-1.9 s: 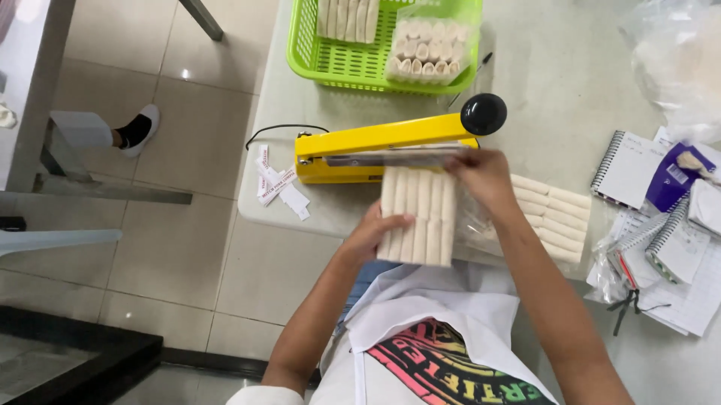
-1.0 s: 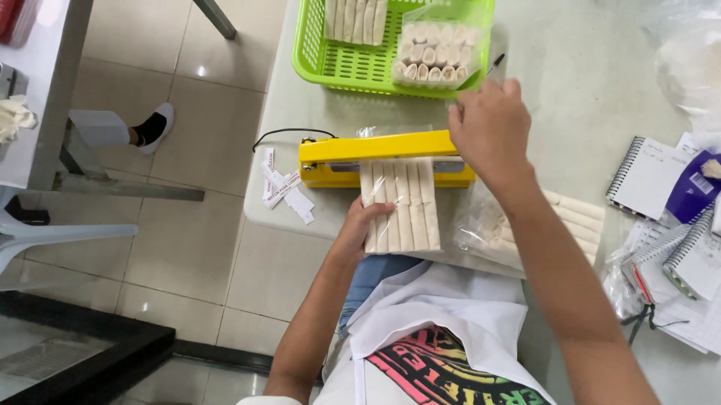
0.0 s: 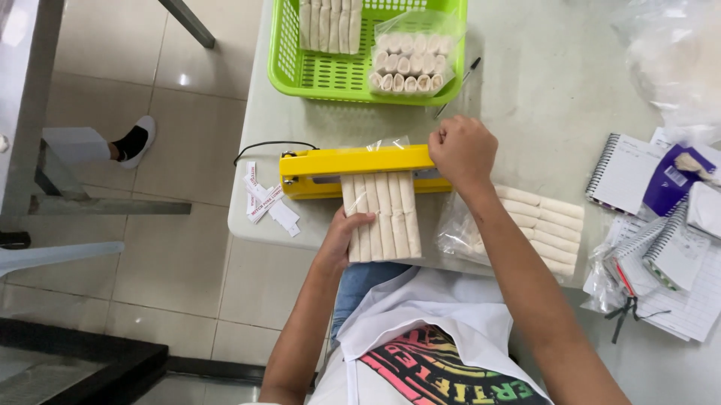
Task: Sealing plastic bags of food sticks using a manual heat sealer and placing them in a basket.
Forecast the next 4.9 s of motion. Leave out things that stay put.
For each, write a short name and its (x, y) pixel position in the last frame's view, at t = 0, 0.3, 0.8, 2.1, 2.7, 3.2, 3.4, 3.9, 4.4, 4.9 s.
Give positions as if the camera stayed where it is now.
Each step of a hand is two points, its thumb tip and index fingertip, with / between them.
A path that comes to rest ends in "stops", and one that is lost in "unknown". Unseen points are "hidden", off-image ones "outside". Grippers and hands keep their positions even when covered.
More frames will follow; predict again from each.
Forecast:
clear bag of food sticks: (381, 215) (375, 217) (372, 218) (391, 237) (389, 229) (390, 229) (389, 228) (389, 229) (400, 234) (408, 237)
yellow heat sealer lever with black knob: (367, 159) (382, 150) stops
white paper label strip: (266, 204) (266, 204) (266, 204) (273, 195) (277, 197) (286, 197) (288, 198) (346, 223) (412, 229) hidden
left hand: (378, 216)/(370, 200) (369, 223)/(365, 199) (370, 237)/(366, 207) (272, 212)/(259, 207) (265, 207)/(268, 204) (271, 208)/(271, 207) (274, 209)/(271, 204) (331, 217)/(336, 219) (394, 221)/(395, 228) (402, 236)/(395, 230)
right hand: (442, 135)/(446, 149) (484, 80)/(463, 95) (445, 154)/(443, 149) (404, 239)/(406, 235) (408, 230)/(408, 227) (410, 232)/(410, 229) (410, 232)/(410, 228) (417, 234)/(413, 230) stops

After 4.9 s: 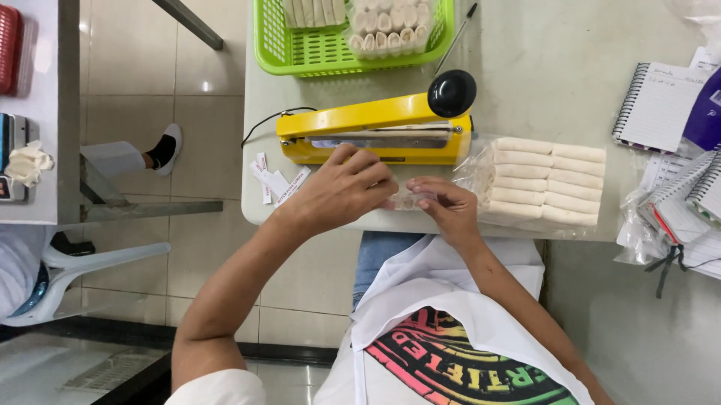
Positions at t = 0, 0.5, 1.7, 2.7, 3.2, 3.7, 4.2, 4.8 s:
clear bag of food sticks: (403, 199) (397, 197) (401, 194) (382, 196) (383, 194) (274, 120) (299, 44) (296, 53)
clear bag of food sticks: (546, 182) (546, 182) (546, 182) (546, 182) (546, 182) (546, 182) (544, 183) (468, 240)
white paper label strip: hidden hidden (393, 166) (378, 141) (376, 143) (262, 98) (290, 32) (288, 40)
left hand: (394, 198)/(386, 192) (372, 191)/(377, 188) (399, 204)/(394, 189) (378, 163)/(379, 164) (378, 162)/(379, 163) (255, 147)/(251, 127) (292, 65)/(291, 36) (449, 286)/(463, 215)
right hand: (413, 200)/(412, 191) (427, 192)/(419, 191) (439, 153)/(433, 158) (446, 105)/(451, 119) (441, 102)/(449, 114) (463, 199)/(485, 191) (478, 190)/(469, 194) (524, 226)/(510, 219)

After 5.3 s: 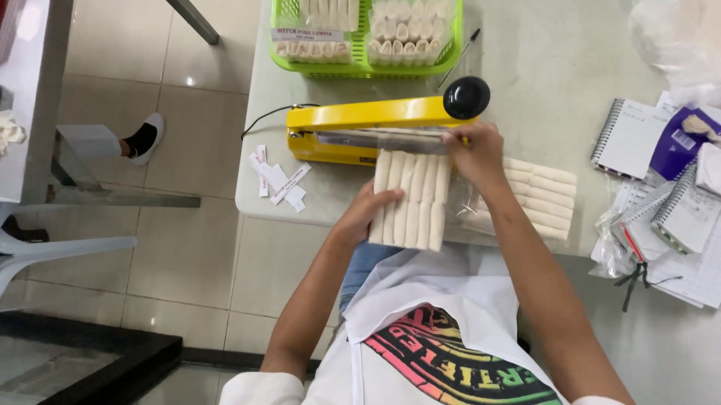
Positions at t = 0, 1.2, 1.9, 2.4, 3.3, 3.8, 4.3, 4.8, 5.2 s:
clear bag of food sticks: (410, 199) (388, 175) (390, 179) (400, 197) (402, 191) (403, 194) (406, 197) (426, 192) (426, 195)
white paper label strip: (291, 183) (291, 183) (291, 183) (291, 183) (292, 172) (370, 172) (401, 178) (421, 183) hidden
left hand: (405, 192)/(400, 179) (384, 162)/(380, 155) (381, 173)/(381, 158) (395, 217)/(394, 193) (284, 178)/(283, 176) (350, 168)/(352, 171) (379, 174)/(381, 174) (409, 188)/(408, 180) (409, 196)/(407, 182)
right hand: (440, 134)/(445, 138) (436, 106)/(452, 118) (452, 81)/(456, 98) (433, 197)/(432, 194) (428, 189)/(427, 187) (431, 196)/(425, 191) (442, 197)/(427, 189) (457, 185)/(431, 188) (456, 189)/(431, 189)

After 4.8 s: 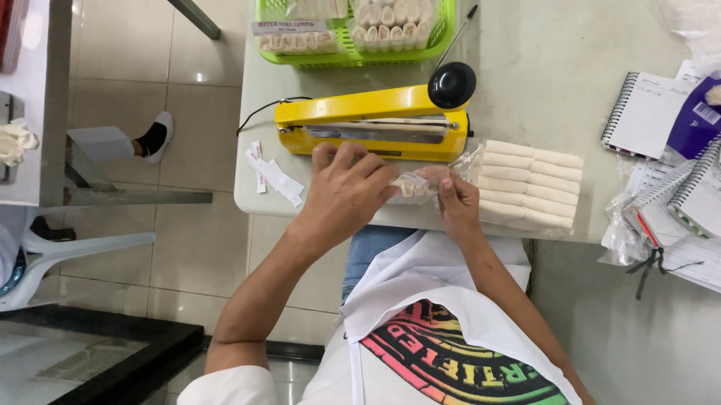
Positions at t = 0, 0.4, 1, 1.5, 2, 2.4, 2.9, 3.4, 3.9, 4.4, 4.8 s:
clear bag of food sticks: (411, 189) (412, 192) (411, 192) (405, 193) (405, 190) (405, 190) (405, 186) (396, 190) (387, 185) stops
white paper label strip: (406, 180) hidden hidden hidden hidden hidden (405, 177) (391, 131) stops
left hand: (394, 186)/(392, 177) (395, 192)/(393, 178) (402, 180)/(403, 183) (392, 186)/(397, 183) (385, 185)/(388, 183) (388, 179)/(380, 184) (402, 210)/(402, 183) (384, 161)/(388, 160) (378, 151)/(382, 155) (379, 156)/(382, 157) (379, 158)/(382, 158)
right hand: (445, 179)/(421, 182) (446, 183)/(421, 183) (440, 180)/(421, 178) (436, 177)/(420, 175) (444, 171)/(423, 172) (449, 172)/(428, 173) (455, 160)/(434, 164) (448, 93)/(449, 99) (423, 90)/(445, 99) (436, 96)/(451, 112) (439, 95)/(451, 111)

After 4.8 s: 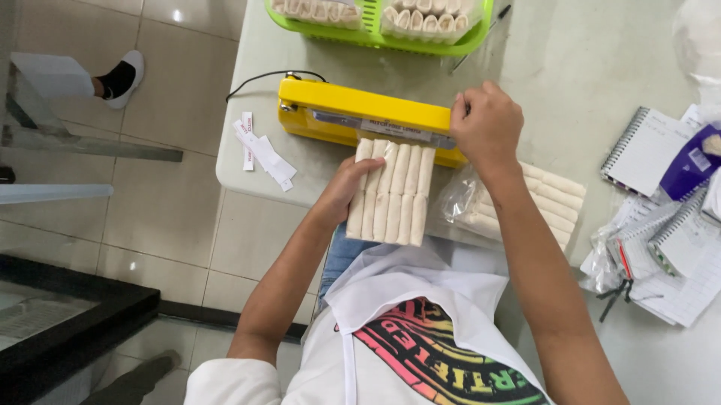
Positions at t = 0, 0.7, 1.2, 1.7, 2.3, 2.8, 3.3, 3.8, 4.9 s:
clear bag of food sticks: (391, 191) (389, 185) (362, 157) outside outside stops
clear bag of food sticks: (533, 207) (533, 207) (533, 207) (527, 206) (510, 219) (421, 219) (408, 225) (426, 223) (381, 178)
white paper label strip: (397, 132) (396, 128) (380, 116) outside outside stops
left hand: (388, 160)/(388, 158) (393, 155)/(388, 153) (355, 152)/(363, 132) outside (377, 167)/(358, 102) (401, 226)/(402, 210) (380, 209)/(389, 213) (427, 231)/(422, 198) (372, 177)/(369, 154)
right hand: (461, 101)/(470, 121) (463, 93)/(466, 114) (493, 182)/(514, 179) (459, 203)/(467, 197) (598, 243)/(579, 222) (462, 210)/(449, 204) (434, 219)/(431, 218) (472, 167)/(473, 175) (456, 107)/(464, 130)

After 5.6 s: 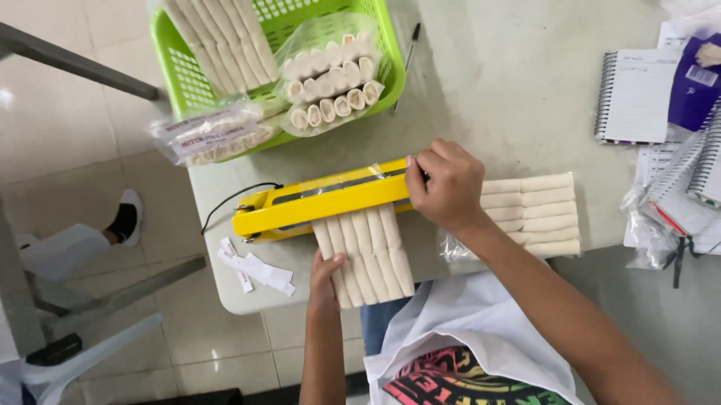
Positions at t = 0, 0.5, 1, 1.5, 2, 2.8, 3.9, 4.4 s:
clear bag of food sticks: (363, 253) (361, 245) (393, 287) (409, 280) (410, 280) (416, 277) (431, 279) (440, 288)
white paper label strip: (266, 272) (266, 272) (266, 272) (266, 272) (266, 276) (303, 297) hidden (440, 306)
left hand: (343, 254)/(342, 233) (346, 243)/(342, 229) (389, 302)/(379, 274) (227, 293)/(230, 282) (252, 277)/(255, 269) (307, 296)/(290, 293) (415, 301)/(419, 308) (417, 299)/(417, 295)
right hand: (412, 158)/(425, 179) (406, 155)/(420, 171) (419, 268)/(420, 274) (448, 280)/(442, 266) (452, 280)/(446, 272) (449, 281)/(442, 265) (435, 280)/(435, 272) (476, 288)/(438, 277)

